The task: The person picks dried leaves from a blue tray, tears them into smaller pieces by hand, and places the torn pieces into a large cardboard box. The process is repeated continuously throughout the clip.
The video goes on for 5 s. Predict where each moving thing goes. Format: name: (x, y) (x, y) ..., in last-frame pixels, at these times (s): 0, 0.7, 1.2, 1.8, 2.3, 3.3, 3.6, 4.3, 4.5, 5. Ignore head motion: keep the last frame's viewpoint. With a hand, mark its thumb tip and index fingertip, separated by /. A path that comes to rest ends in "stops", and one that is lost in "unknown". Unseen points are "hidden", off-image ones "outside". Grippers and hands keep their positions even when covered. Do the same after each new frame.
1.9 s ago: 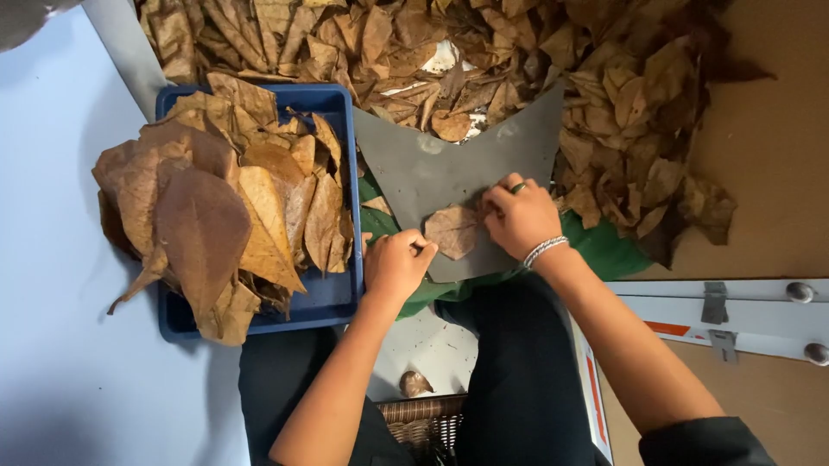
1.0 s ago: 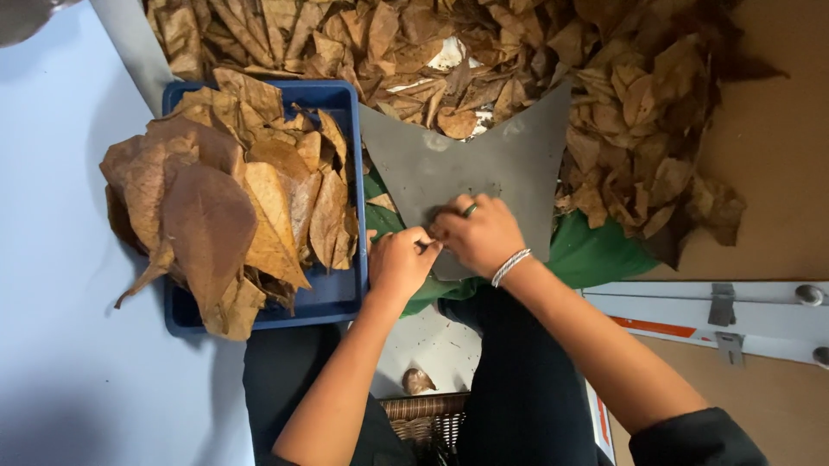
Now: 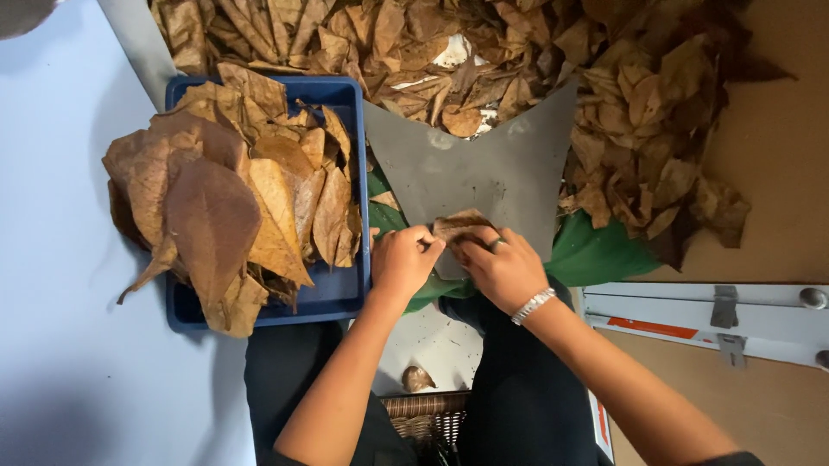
small tan dried leaf: (460, 225) (459, 228) (456, 231) (458, 227) (470, 216) (465, 230) (494, 183) (448, 208) (448, 212) (450, 218)
crumpled brown cloth: (462, 246) (486, 206) (474, 195) (512, 230) (524, 245) (532, 246) (532, 245) (468, 246) (461, 241) (478, 228)
left hand: (440, 244)/(433, 243) (442, 243)/(434, 244) (439, 244)/(432, 245) (436, 241)/(433, 244) (463, 233)/(454, 233) (467, 228)/(457, 205) (479, 186)/(483, 194) (446, 243)/(438, 222) stops
right hand: (470, 258)/(465, 249) (495, 213)/(492, 202) (486, 199)/(482, 186) (517, 230)/(511, 216) (534, 243)/(539, 231) (539, 244)/(545, 226) (540, 244)/(547, 228) (473, 248)/(475, 219) (473, 246)/(467, 234) (485, 235)/(480, 226)

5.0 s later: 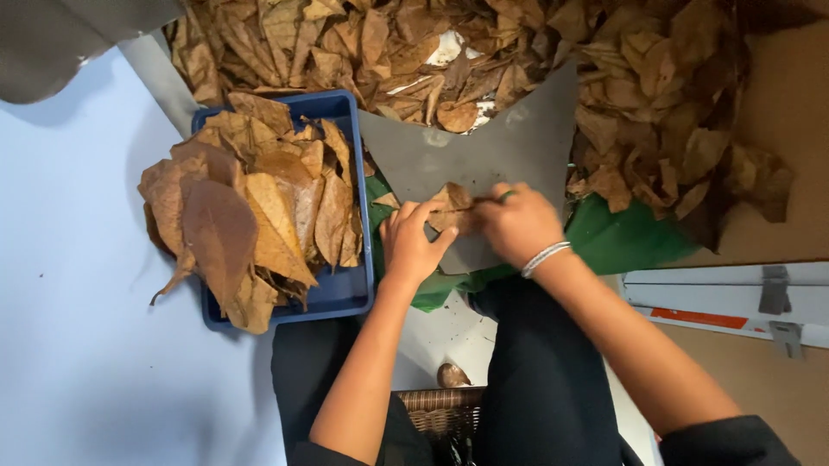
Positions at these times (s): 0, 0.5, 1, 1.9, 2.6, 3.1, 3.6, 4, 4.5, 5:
crumpled brown cloth: (481, 215) (458, 224) (449, 226) (469, 198) (456, 182) (460, 175) (462, 168) (467, 198) (458, 223) (446, 211)
left hand: (453, 232)/(440, 206) (456, 236)/(444, 199) (447, 235)/(442, 198) (457, 229)/(445, 196) (440, 217)/(438, 210) stops
right hand: (489, 221)/(482, 213) (461, 237)/(455, 225) (459, 232)/(446, 221) (474, 203)/(466, 195) (467, 183)/(464, 173) (471, 184)/(463, 174) (474, 177)/(473, 164) (477, 205)/(473, 196) (468, 227)/(465, 218) (459, 221)/(452, 210)

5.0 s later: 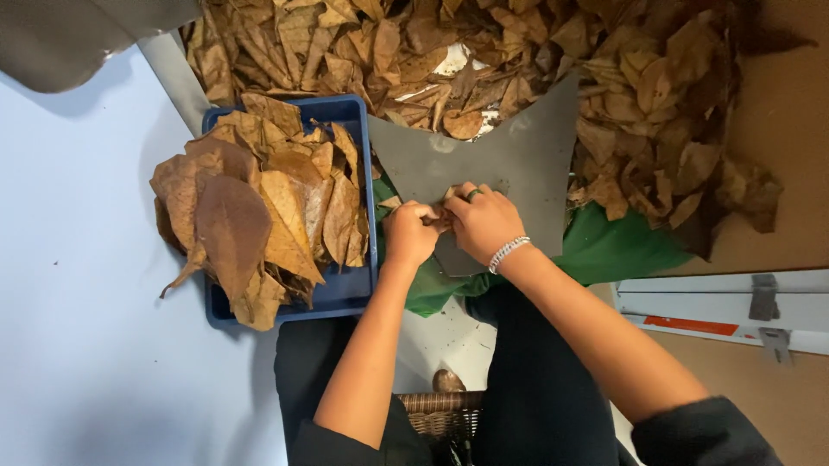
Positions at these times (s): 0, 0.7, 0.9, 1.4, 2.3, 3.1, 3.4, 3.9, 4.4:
small tan dried leaf: (444, 211) (452, 221) (448, 219) (451, 218) (458, 202) (464, 215) (466, 204) (207, 223) (231, 248)
crumpled brown cloth: (449, 214) (442, 179) (439, 183) (452, 176) (462, 223) (502, 235) (507, 233) (499, 243) (499, 245)
left hand: (443, 221)/(442, 216) (447, 224)/(443, 219) (445, 225)/(440, 220) (445, 223)/(442, 219) (441, 219)/(443, 214) (455, 240)/(442, 230) (448, 219)/(437, 222) (192, 255)/(188, 263) (248, 260)/(220, 262)
right hand: (462, 223)/(455, 213) (454, 185)/(451, 178) (445, 186)/(446, 180) (460, 182)/(466, 171) (471, 231)/(475, 223) (519, 229)/(524, 227) (525, 228)/(530, 224) (515, 233)/(520, 231) (512, 235)/(517, 232)

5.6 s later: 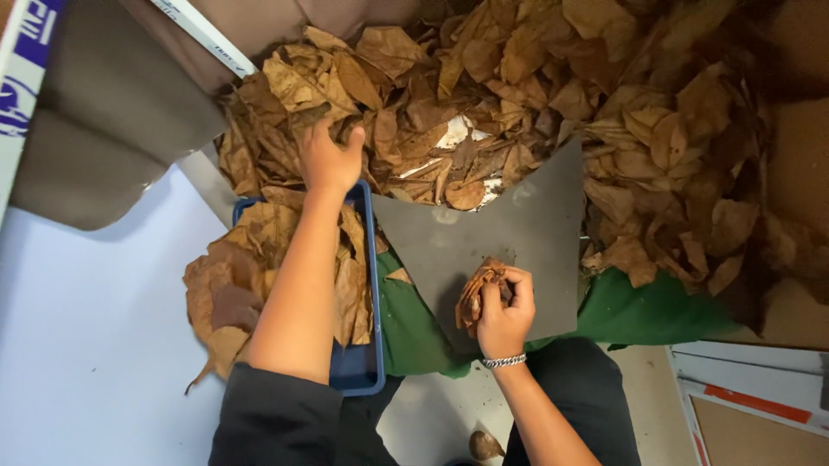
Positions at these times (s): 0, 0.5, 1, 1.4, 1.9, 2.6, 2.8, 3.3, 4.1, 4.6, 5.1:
crumpled brown cloth: (479, 293) (479, 287) (481, 285) (485, 282) (501, 275) (553, 250) (572, 248) (578, 249) (544, 249) (466, 261) (465, 259)
large orange-brown dried leaf: hidden hidden (355, 112) (333, 105) (363, 121) (466, 266) (471, 254) (485, 249) (498, 263) (475, 247) (469, 258)
left hand: (358, 129)/(330, 125) (396, 137)/(365, 131) (367, 122)/(363, 124) (342, 83)/(309, 93) (363, 103)/(343, 95) (459, 264)/(434, 254) (463, 242)/(436, 242) (522, 303)/(506, 274) (497, 283)/(504, 276) (475, 279)/(471, 247) (472, 287)/(462, 247)
right hand: (498, 279)/(497, 279) (493, 277)/(492, 275) (493, 275)/(496, 271) (498, 273)/(501, 270) (517, 265)/(520, 263) (562, 242)/(568, 237) (592, 245)/(604, 234) (596, 244)/(612, 230) (562, 239)/(570, 227) (469, 273)/(473, 244) (473, 268)/(474, 247)

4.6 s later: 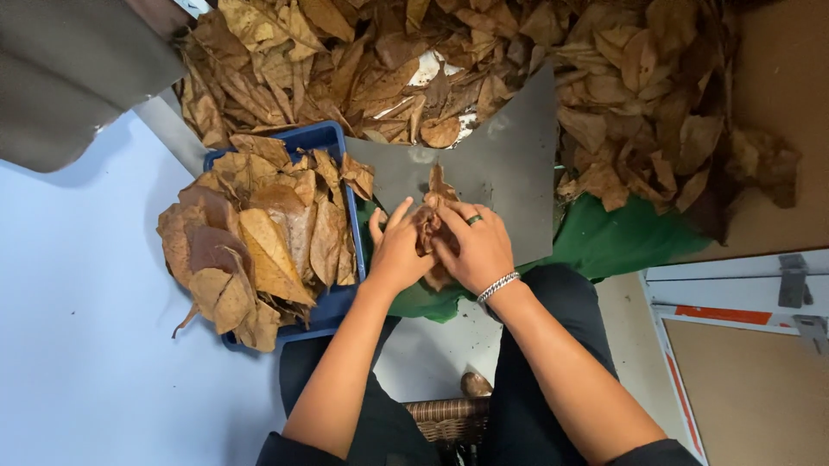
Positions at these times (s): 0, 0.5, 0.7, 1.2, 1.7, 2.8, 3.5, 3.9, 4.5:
crumpled brown cloth: (431, 228) (429, 226) (425, 222) (432, 205) (453, 161) (452, 187) (463, 175) (414, 217) (445, 169)
large orange-brown dried leaf: (440, 214) (436, 225) (438, 233) (437, 233) (433, 221) (437, 225) (440, 218) (456, 198) (437, 217)
left hand: (442, 246)/(437, 213) (440, 255)/(429, 215) (444, 245)/(420, 227) (442, 252)/(432, 229) (443, 248)/(422, 243) (466, 272)/(453, 250) (461, 266)/(443, 246) (455, 266)/(443, 255) (451, 248)/(441, 237)
right hand: (436, 240)/(438, 210) (438, 235)/(437, 213) (441, 224)/(428, 205) (448, 218)/(439, 203) (472, 175)/(463, 147) (467, 194)/(455, 178) (479, 183)/(469, 169) (436, 233)/(427, 212) (466, 189)/(452, 173)

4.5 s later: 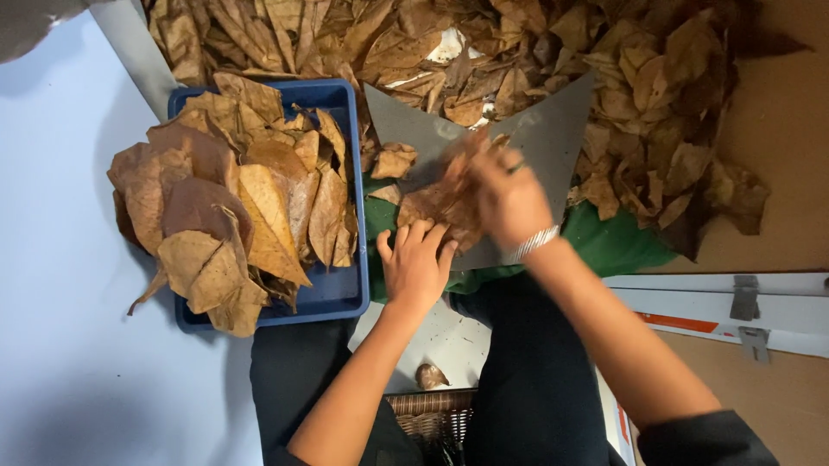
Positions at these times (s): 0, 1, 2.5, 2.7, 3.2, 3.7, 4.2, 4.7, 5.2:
crumpled brown cloth: (465, 160) (464, 169) (486, 179) (518, 157) (472, 188) (466, 178) (451, 173) (440, 183) (453, 194)
large orange-brown dried leaf: (443, 208) (445, 213) (454, 208) (468, 188) (460, 178) (457, 176) (458, 180) (473, 163) (469, 168)
left hand: (454, 242)/(443, 230) (450, 251)/(426, 225) (455, 242)/(437, 219) (447, 238)/(434, 222) (450, 237)/(432, 227) (453, 234)/(441, 217) (454, 232)/(440, 223) (446, 230)/(432, 231) (446, 227)/(435, 230)
right hand: (483, 184)/(472, 166) (479, 193)/(468, 176) (506, 201)/(495, 182) (530, 187)/(520, 162) (484, 203)/(471, 185) (487, 198)/(469, 182) (469, 194)/(457, 184) (466, 204)/(449, 191) (470, 211)/(457, 197)

